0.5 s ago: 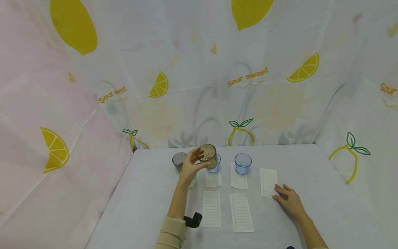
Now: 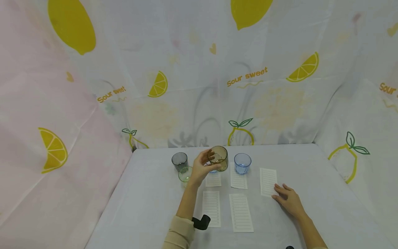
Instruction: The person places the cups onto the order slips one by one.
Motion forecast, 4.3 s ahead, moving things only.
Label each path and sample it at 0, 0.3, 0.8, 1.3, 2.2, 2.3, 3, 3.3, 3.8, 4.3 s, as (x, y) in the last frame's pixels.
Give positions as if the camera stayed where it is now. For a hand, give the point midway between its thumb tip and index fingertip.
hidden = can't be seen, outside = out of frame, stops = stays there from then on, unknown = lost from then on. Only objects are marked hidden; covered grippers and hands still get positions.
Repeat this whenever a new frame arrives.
amber glass cup: (218, 158) (226, 159) (237, 161) (248, 161) (265, 163) (265, 163) (269, 166) (270, 169) (268, 172) (272, 173)
left hand: (213, 158) (220, 159) (232, 160) (244, 161) (260, 162) (261, 162) (265, 166) (266, 168) (264, 170) (266, 171)

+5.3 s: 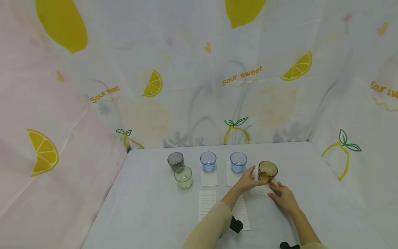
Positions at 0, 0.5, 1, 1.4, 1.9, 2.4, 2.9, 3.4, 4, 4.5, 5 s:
left hand: (257, 175) (239, 183) (203, 182) (179, 184) (167, 185) (170, 181) (175, 179) stops
right hand: (267, 191) (267, 191) (268, 191) (267, 193) (241, 197) (217, 211) (206, 220) (202, 224) (206, 224) stops

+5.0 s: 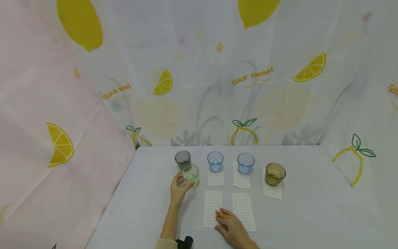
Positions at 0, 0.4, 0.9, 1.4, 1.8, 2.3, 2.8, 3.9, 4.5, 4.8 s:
green glass cup: (190, 176) (190, 175) (192, 178) (198, 182) (203, 186) (209, 193) (212, 196) (216, 196) stops
left hand: (183, 177) (185, 176) (186, 178) (191, 182) (197, 187) (202, 193) (206, 197) (210, 195) (212, 194) (214, 194)

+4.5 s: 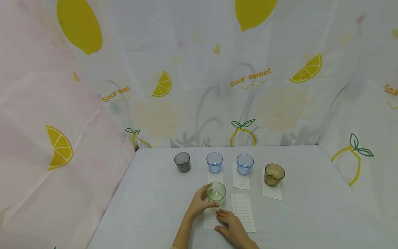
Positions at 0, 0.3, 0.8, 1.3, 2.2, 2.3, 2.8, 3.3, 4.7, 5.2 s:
left hand: (212, 195) (213, 195) (214, 196) (212, 196) (191, 183) (186, 179) (173, 165) (173, 163) (178, 162) (178, 164)
right hand: (212, 223) (211, 223) (212, 223) (212, 223) (226, 217) (231, 216) (243, 224) (241, 228) (244, 224) (244, 225)

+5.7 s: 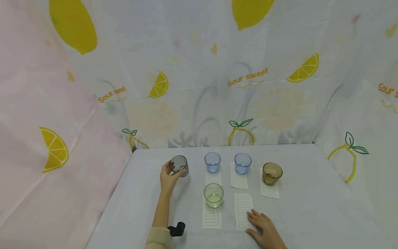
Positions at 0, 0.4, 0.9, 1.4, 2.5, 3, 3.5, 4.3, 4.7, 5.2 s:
dark gray glass cup: (180, 166) (181, 166) (189, 165) (200, 163) (228, 173) (238, 180) (241, 185) (242, 192) (245, 194) (248, 197)
left hand: (174, 166) (174, 166) (183, 164) (195, 163) (224, 172) (233, 179) (238, 185) (239, 191) (241, 194) (243, 196)

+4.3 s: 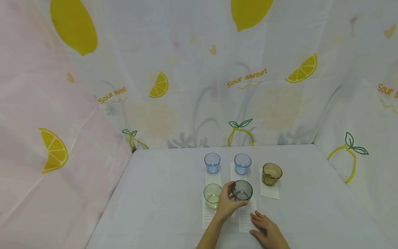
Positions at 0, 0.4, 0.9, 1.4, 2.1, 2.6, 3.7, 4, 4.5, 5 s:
dark gray glass cup: (242, 192) (245, 194) (247, 197) (248, 199) stops
left hand: (239, 192) (241, 194) (243, 197) (244, 199) (245, 198) (246, 199) (245, 200) stops

